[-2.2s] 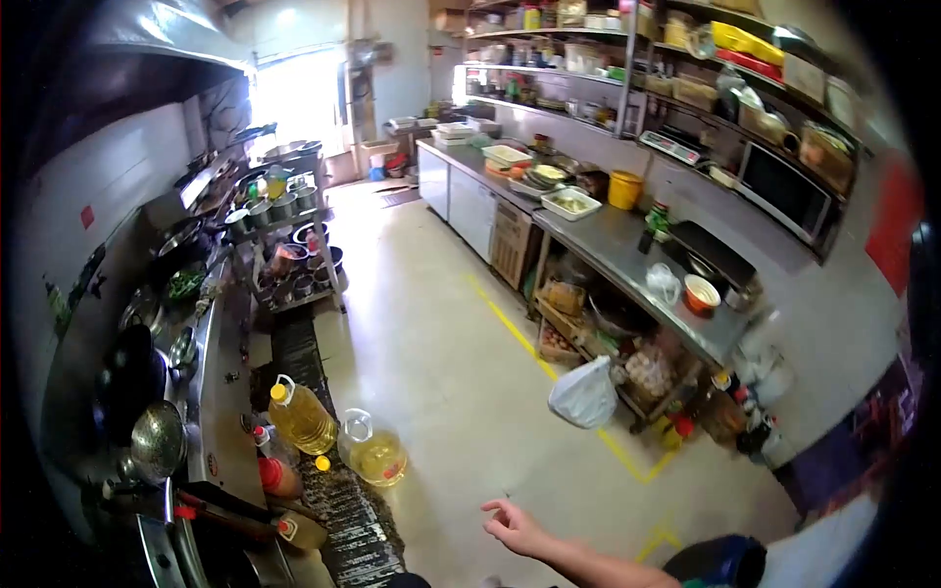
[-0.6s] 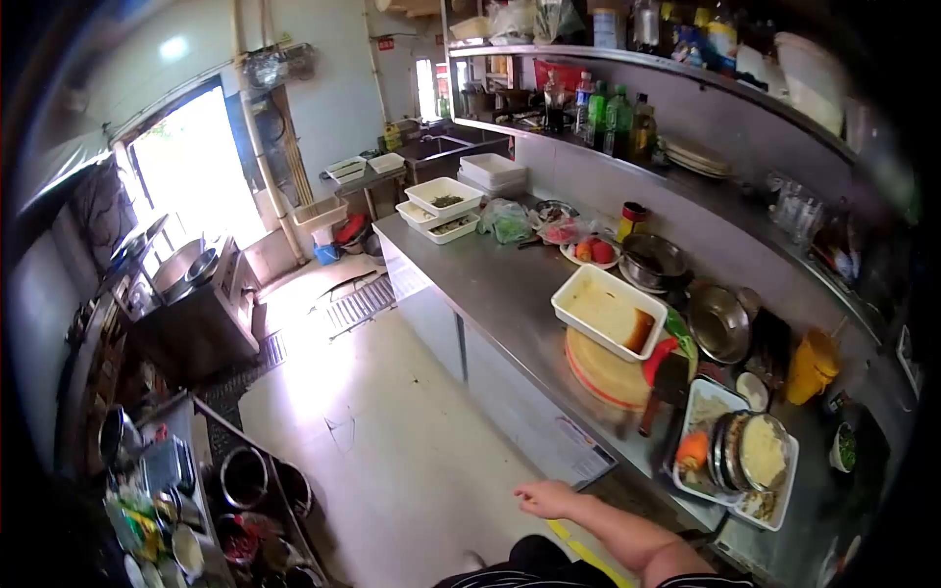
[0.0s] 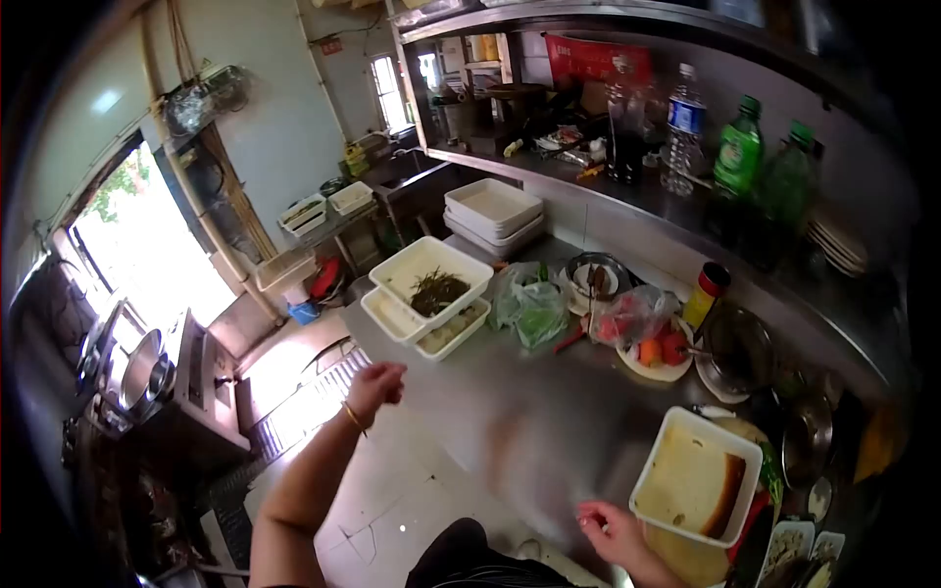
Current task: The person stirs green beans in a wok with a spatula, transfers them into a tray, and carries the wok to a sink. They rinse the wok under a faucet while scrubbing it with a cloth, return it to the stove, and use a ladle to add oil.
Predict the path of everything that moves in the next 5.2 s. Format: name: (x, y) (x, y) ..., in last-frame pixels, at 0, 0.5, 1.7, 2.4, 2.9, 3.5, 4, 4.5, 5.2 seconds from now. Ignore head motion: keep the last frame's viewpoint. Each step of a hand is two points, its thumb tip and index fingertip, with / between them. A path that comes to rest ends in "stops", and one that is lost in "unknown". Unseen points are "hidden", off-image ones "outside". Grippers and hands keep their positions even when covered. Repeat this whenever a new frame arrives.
white rectangular plastic tray: (494, 203) (479, 210) (555, 254) hidden hidden hidden hidden hidden hidden
white rectangular plastic tray: (494, 219) (476, 212) (550, 264) hidden hidden hidden hidden hidden hidden
left hand: (398, 368)/(403, 371) (487, 211)/(486, 217) (486, 261)/(492, 259) unknown
right hand: (584, 522)/(583, 509) (545, 468)/(552, 467) (513, 530)/(526, 527) unknown

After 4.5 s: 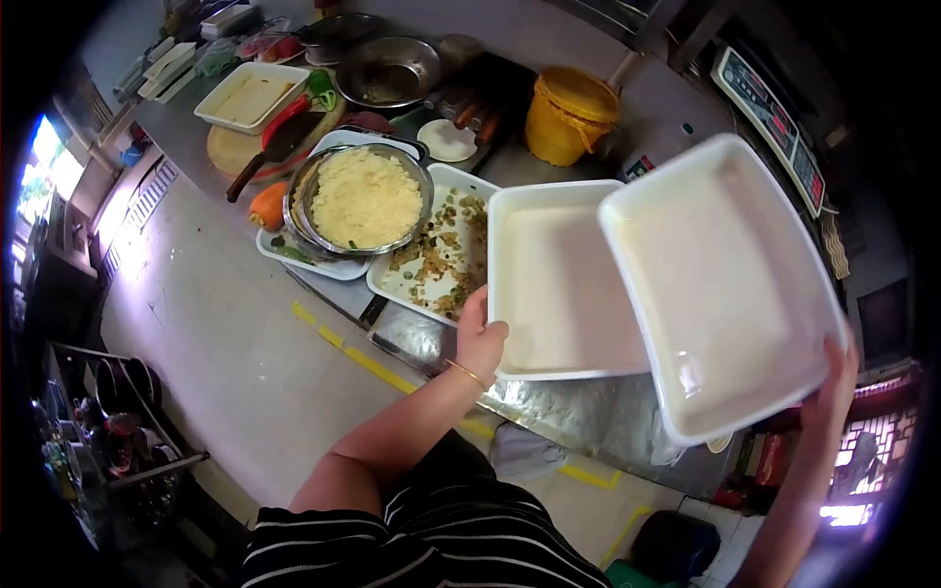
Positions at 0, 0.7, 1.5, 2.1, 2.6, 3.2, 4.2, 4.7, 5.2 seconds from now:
white rectangular plastic tray: (720, 287) (563, 41) (620, 458) (651, 368) (658, 401) (663, 397) (700, 425) hidden hidden
white rectangular plastic tray: (566, 279) (504, 228) (529, 340) (526, 324) (552, 340) (575, 354) (575, 354) hidden hidden
small green-capped bottle: (667, 324) (667, 324) (667, 324) (667, 324) (667, 324) (691, 291) (690, 290) hidden hidden
left hand: (505, 328)/(493, 287) (527, 298)/(534, 287) (474, 353)/(490, 316) (486, 342)/(494, 305) (521, 359)/(521, 313) (680, 307)/(691, 267) (641, 371)/(646, 334) unknown

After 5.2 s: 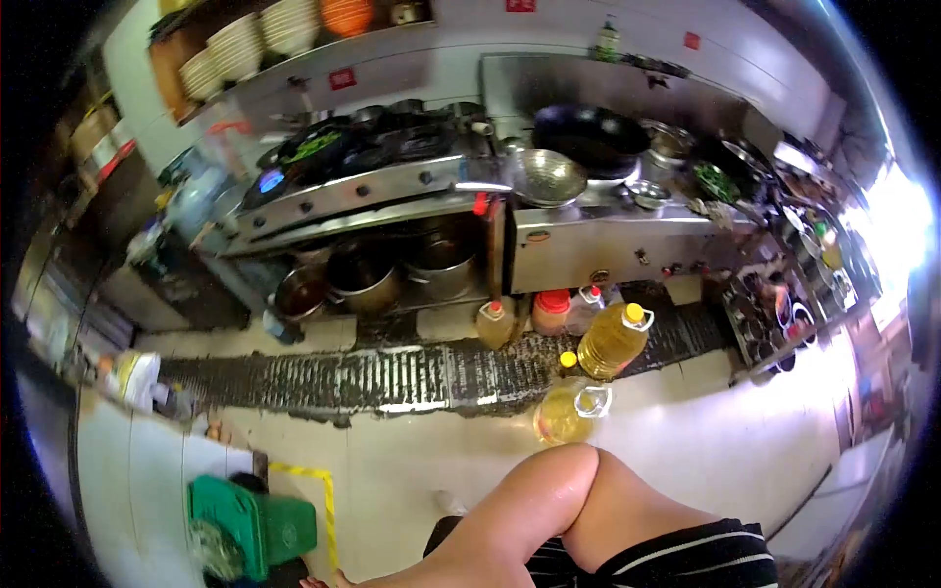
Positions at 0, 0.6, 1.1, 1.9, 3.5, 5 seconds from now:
ragged grey cloth: (712, 212) (712, 212) (712, 212) (724, 188) hidden (308, 165)
left hand: outside/(213, 564) (607, 197)/(602, 158) (712, 211)/(695, 218) (652, 247)/(652, 250) (376, 362)/(366, 358) (262, 197)/(265, 196)
right hand: outside (709, 299)/(703, 293) (720, 225)/(722, 226) (728, 192)/(725, 193) (537, 308)/(533, 293) (321, 115)/(319, 119)

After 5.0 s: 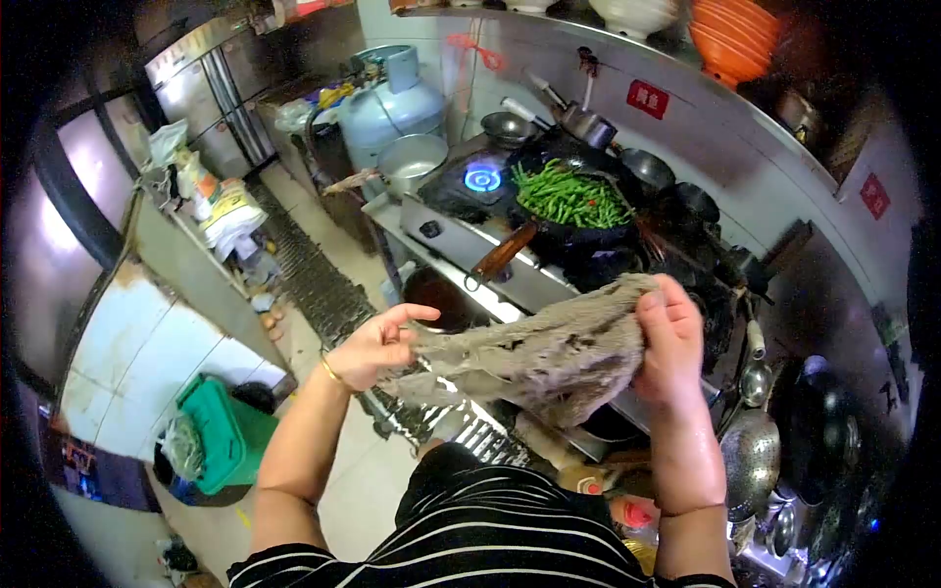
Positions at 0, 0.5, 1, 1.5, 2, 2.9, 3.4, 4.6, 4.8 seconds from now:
ragged grey cloth: (537, 357) (461, 294) (473, 196) (495, 160) (505, 147) (522, 251) (521, 237) (466, 259) (441, 273)
black wok with wooden handle: (573, 196) (573, 196) (573, 196) (573, 196) (573, 196) (573, 196) (569, 192) (569, 209) (564, 232)
slotted metal spatula: (644, 235) (644, 235) (644, 235) (644, 235) (644, 235) (644, 235) (644, 235) (627, 249) (616, 248)
pile of green beans: (570, 197) (570, 197) (570, 197) (570, 197) (570, 197) (570, 197) (564, 188) (558, 202) (552, 225)
left hand: (413, 350)/(429, 315) (398, 327)/(418, 294) (470, 302)/(505, 260) (452, 212)/(481, 254) (437, 158)/(453, 164) (520, 216)/(539, 242) (530, 225)/(531, 240) (473, 256)/(495, 253) (447, 274)/(470, 270)
right hand: (640, 292)/(628, 291) (566, 307)/(555, 241) (501, 192)/(509, 204) (537, 59)/(546, 95) (585, 98)/(585, 112) (529, 278)/(527, 278) (520, 259)/(529, 251) (609, 254)/(625, 236) (594, 258)/(610, 246)

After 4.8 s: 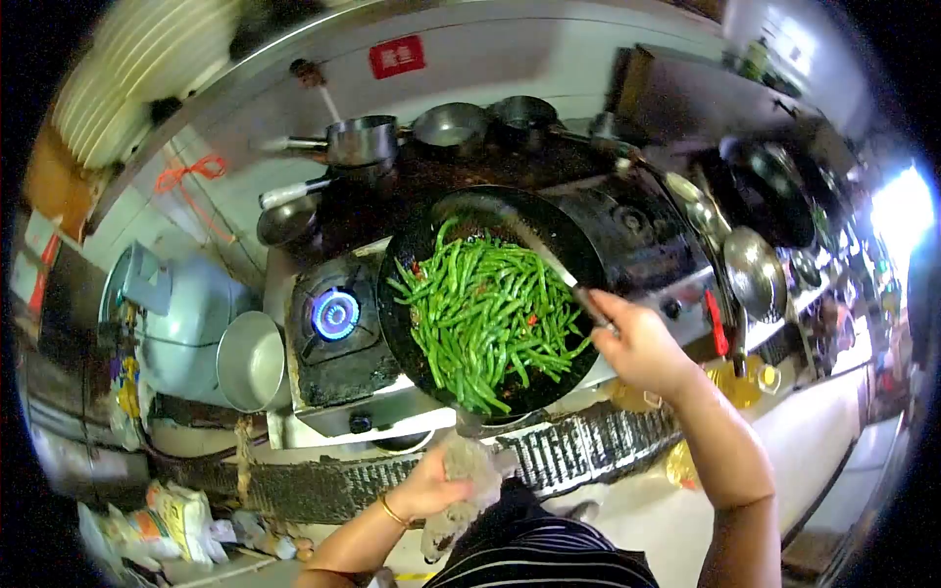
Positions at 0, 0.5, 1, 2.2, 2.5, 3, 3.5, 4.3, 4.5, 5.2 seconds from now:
ragged grey cloth: (465, 485) outside outside hidden hidden hidden hidden hidden hidden hidden
black wok with wooden handle: (493, 301) (723, 483) outside hidden hidden hidden hidden hidden hidden hidden
slotted metal spatula: (550, 260) (781, 531) hidden hidden hidden hidden hidden hidden hidden hidden
pile of green beans: (485, 316) (700, 484) outside hidden hidden hidden hidden hidden hidden hidden
left hand: (477, 486)/(482, 453) outside outside unknown
right hand: (607, 339)/(598, 301) outside/(746, 576) unknown

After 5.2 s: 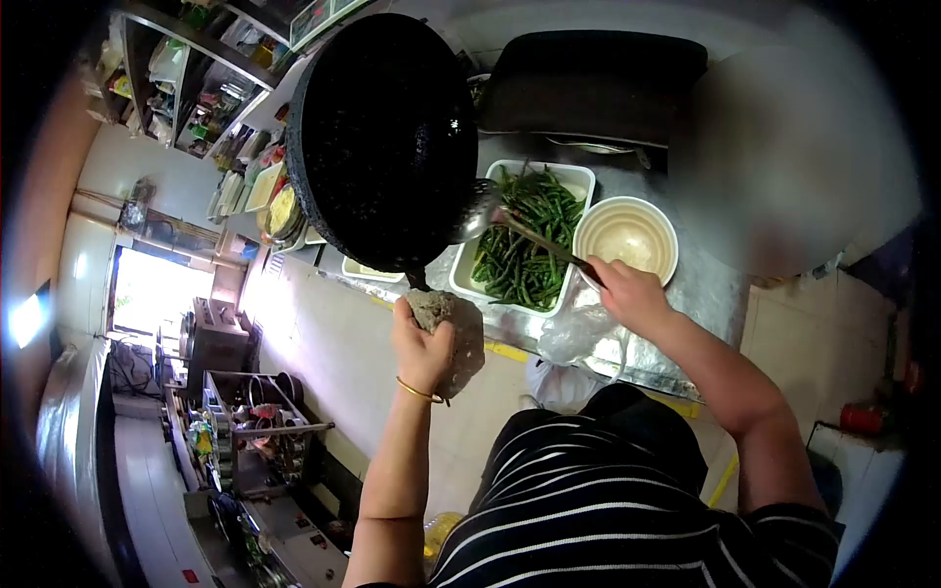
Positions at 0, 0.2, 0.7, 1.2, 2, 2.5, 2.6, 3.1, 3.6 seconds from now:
ragged grey cloth: (448, 331) (447, 335) (450, 335) (450, 328) (466, 354) (456, 478) (445, 480) (400, 495) (349, 501)
black wok with wooden handle: (385, 143) (381, 144) (392, 150) (404, 145) (361, 185) (309, 371) (307, 385) (308, 414) (287, 443)
slotted metal spatula: (532, 235) (523, 202) (498, 240) (535, 231) (587, 229) (551, 206) (554, 204) (546, 222) (502, 254)
left hand: (443, 321)/(428, 301) (440, 320)/(424, 301) (447, 324)/(430, 306) (450, 321)/(426, 296) (456, 345)/(437, 324) (446, 475)/(422, 460) (438, 483)/(413, 467) (388, 494)/(375, 479) (339, 498)/(331, 488)
right hand: (605, 287)/(592, 259) (580, 272)/(570, 240) (581, 288)/(564, 258) (608, 283)/(593, 250) (642, 301)/(633, 271) (594, 259)/(587, 237) (596, 260)/(588, 235) (563, 306)/(559, 298) (495, 303)/(504, 299)

